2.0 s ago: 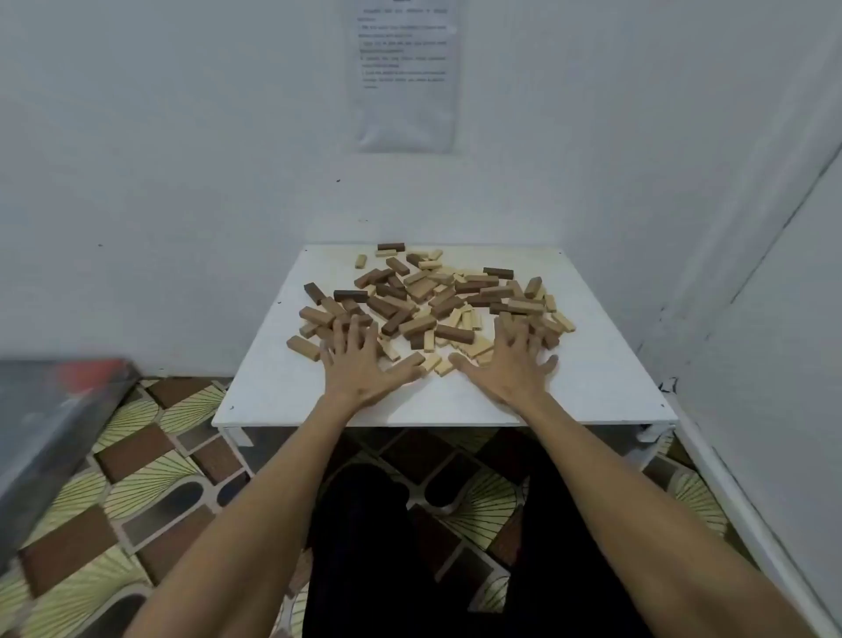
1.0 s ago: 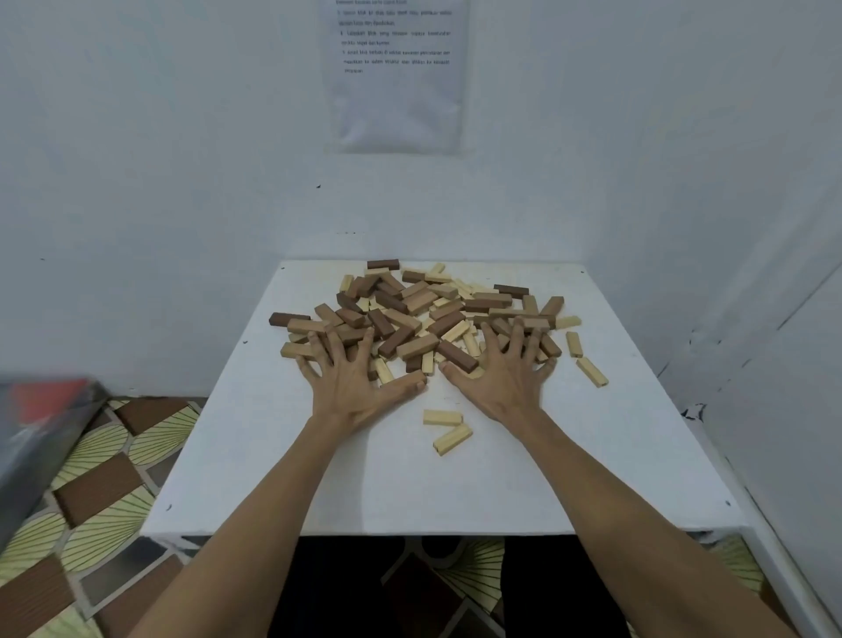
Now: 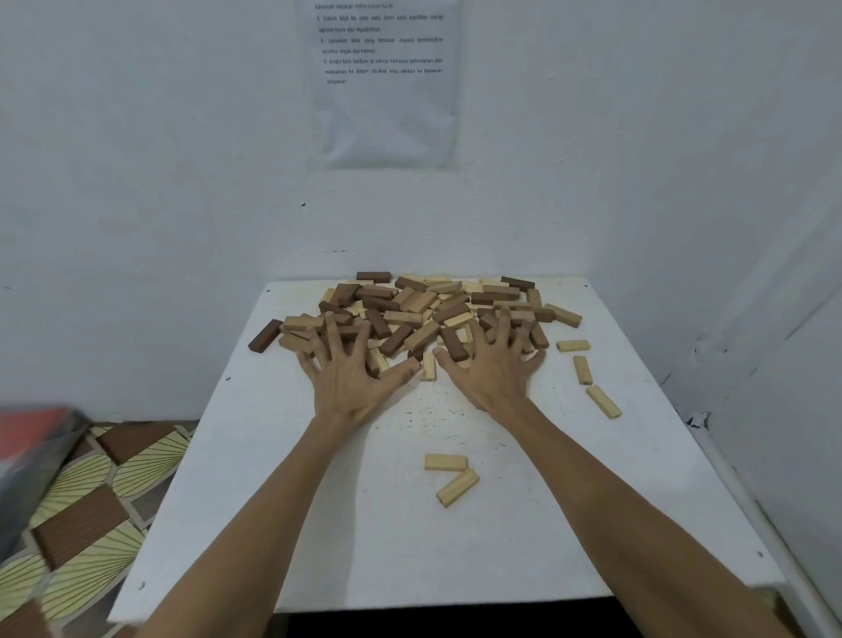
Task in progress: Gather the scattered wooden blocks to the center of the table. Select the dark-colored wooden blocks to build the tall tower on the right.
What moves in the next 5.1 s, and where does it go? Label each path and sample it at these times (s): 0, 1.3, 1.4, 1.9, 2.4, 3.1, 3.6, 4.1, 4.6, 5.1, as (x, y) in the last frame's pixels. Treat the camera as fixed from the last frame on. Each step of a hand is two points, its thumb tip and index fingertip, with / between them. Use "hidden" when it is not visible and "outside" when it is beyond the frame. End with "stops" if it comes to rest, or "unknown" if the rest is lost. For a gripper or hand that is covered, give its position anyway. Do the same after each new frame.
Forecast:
pile of light and dark wooden blocks: (418, 316) (424, 321) (422, 321) (411, 319) (402, 320) (396, 325) stops
set of three tan wooden blocks: hidden hidden hidden hidden hidden hidden hidden (481, 362) (480, 357) (488, 384)
left hand: (413, 363)/(367, 323) (443, 377)/(436, 333) (442, 369)/(435, 329) (434, 362)/(425, 321) (423, 364)/(395, 315) (410, 359)/(397, 324) (413, 350)/(408, 321) (470, 372)/(469, 349) (460, 363)/(454, 356) (451, 401)/(447, 397)
right hand: (438, 349)/(473, 322) (520, 319)/(563, 305) (511, 314)/(554, 298) (476, 309)/(503, 288) (478, 296)/(502, 280) (494, 295)/(508, 288) (491, 306)/(498, 298) (479, 365)/(492, 347) (488, 371)/(500, 346) (505, 399)/(515, 380)

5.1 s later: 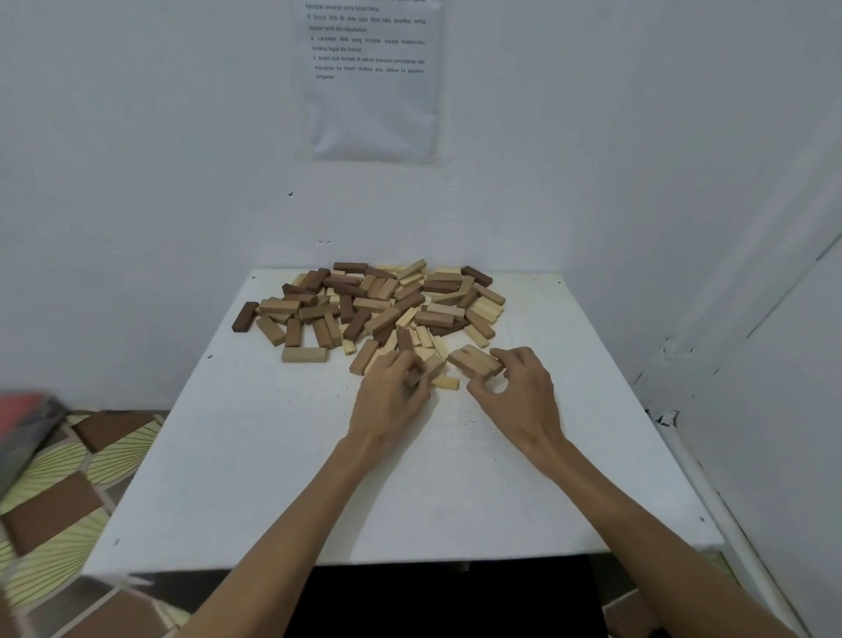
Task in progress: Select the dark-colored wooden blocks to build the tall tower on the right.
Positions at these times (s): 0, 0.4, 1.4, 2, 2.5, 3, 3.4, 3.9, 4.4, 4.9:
set of three tan wooden blocks: (460, 364) (456, 429) (465, 428) (464, 429) (463, 430) (464, 431) (478, 428) (560, 418) (576, 415) (577, 413)
left hand: (425, 379)/(422, 375) (413, 423)/(418, 415) (452, 463)/(440, 416) (453, 465)/(440, 415) (447, 462)/(443, 414) (452, 461)/(447, 402) (462, 457)/(467, 402) (542, 438)/(535, 411) (551, 435)/(550, 404) (548, 437)/(548, 389)
right hand: (476, 379)/(487, 362) (479, 455)/(480, 423) (472, 456)/(466, 402) (472, 453)/(467, 397) (475, 455)/(470, 412) (474, 456)/(470, 422) (490, 453)/(482, 404) (571, 449)/(570, 417) (583, 446)/(586, 412) (581, 448)/(590, 406)

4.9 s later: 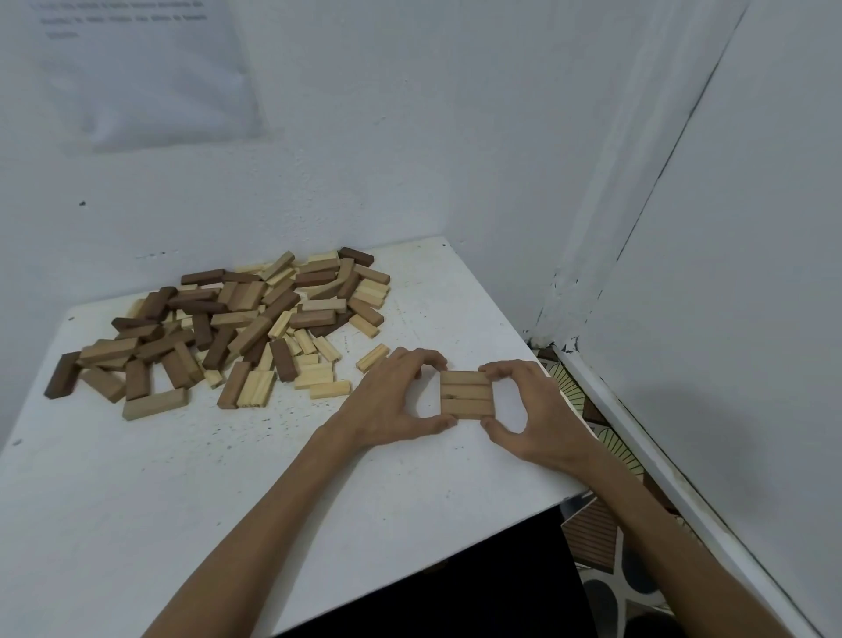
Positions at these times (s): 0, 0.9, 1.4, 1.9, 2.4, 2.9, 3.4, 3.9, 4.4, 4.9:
set of three tan wooden blocks: (467, 395) (452, 410) stops
set of three mixed brown wooden blocks: hidden hidden (326, 311) (328, 310) (320, 375) (323, 450) (316, 455) (322, 459) (331, 463) (340, 467)
left hand: (452, 418)/(444, 368) (348, 352)/(351, 331) (312, 322)/(322, 300) (319, 320)/(316, 307) (316, 382)/(310, 371) (308, 467)/(309, 438) (284, 492)/(315, 435) (304, 488)/(306, 407) (322, 492)/(317, 440) (336, 497)/(327, 440)
right hand: (485, 420)/(486, 374) (396, 357)/(394, 329) (366, 314)/(369, 311) (362, 307)/(373, 310) (360, 387)/(357, 377) (372, 473)/(356, 462) (355, 460)/(348, 439) (326, 508)/(340, 417) (338, 496)/(337, 445) (351, 503)/(348, 430)

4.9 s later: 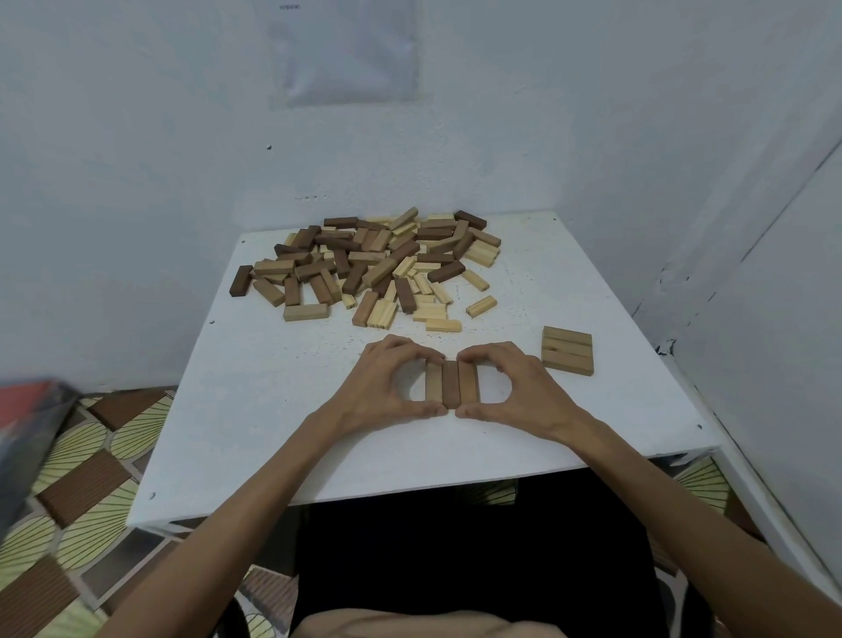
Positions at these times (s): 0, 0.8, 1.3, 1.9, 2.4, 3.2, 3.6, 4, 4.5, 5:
set of three mixed brown wooden blocks: (451, 384) (513, 358) (579, 335) stops
left hand: (445, 407)/(442, 361) (500, 382)/(501, 339) (563, 363)/(555, 299) (561, 365)/(555, 299) (562, 376)/(547, 294) (565, 370)/(549, 302) (565, 373)/(549, 299) (564, 370)/(548, 301) (566, 370)/(550, 302) (571, 368)/(545, 289)
right hand: (458, 413)/(460, 356) (513, 388)/(516, 336) (573, 367)/(581, 310) (573, 369)/(583, 313) (573, 375)/(583, 308) (572, 373)/(583, 312) (570, 375)/(588, 308) (572, 370)/(590, 309) stops

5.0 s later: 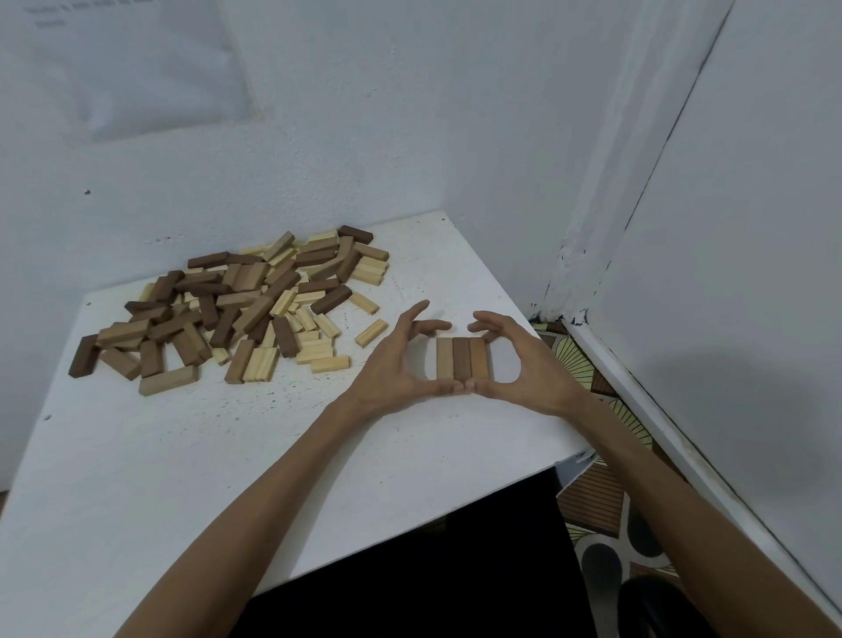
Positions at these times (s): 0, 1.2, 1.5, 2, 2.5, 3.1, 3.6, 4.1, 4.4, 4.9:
set of three mixed brown wooden blocks: (463, 359) (448, 369) stops
set of three dark brown wooden blocks: hidden (316, 306) (316, 306) (307, 284) (308, 287) (317, 378) (324, 419) (321, 417) stops
left hand: (463, 388)/(429, 305) (293, 347)/(280, 316) (292, 356)/(280, 317) (290, 345)/(280, 310) (289, 341)/(278, 307) (295, 426)/(289, 381) (286, 432)/(292, 389) (319, 444)/(314, 384) (316, 441)/(292, 376) (315, 444)/(301, 419)
right hand: (467, 386)/(475, 318) (336, 318)/(318, 305) (352, 296)/(328, 290) (324, 280)/(321, 266) (333, 287)/(323, 270) (341, 380)/(331, 351) (339, 441)/(339, 416) (327, 441)/(334, 386) (334, 442)/(338, 372) (339, 440)/(335, 387)

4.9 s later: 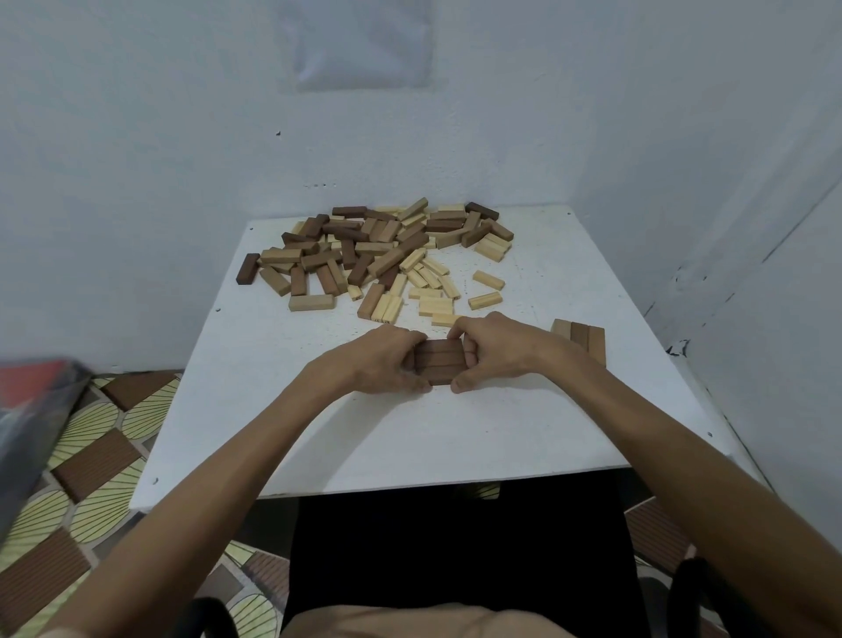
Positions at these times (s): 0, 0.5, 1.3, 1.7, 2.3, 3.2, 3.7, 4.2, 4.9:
set of three dark brown wooden blocks: (441, 360) (441, 361) (441, 361) (449, 356) (550, 324) (583, 338) stops
left hand: (428, 385)/(416, 362) (433, 387)/(429, 328) (428, 387)/(426, 354) (434, 381)/(432, 348) (533, 345)/(534, 315) (565, 352)/(566, 324) (565, 353)/(563, 326) (564, 354)/(565, 327) (563, 354)/(566, 315)
right hand: (451, 387)/(451, 341) (450, 389)/(451, 341) (459, 381)/(449, 347) (470, 376)/(459, 344) (567, 350)/(559, 317) (598, 361)/(593, 328) (597, 362)/(591, 328) (599, 364)/(593, 331) (595, 366)/(593, 311)

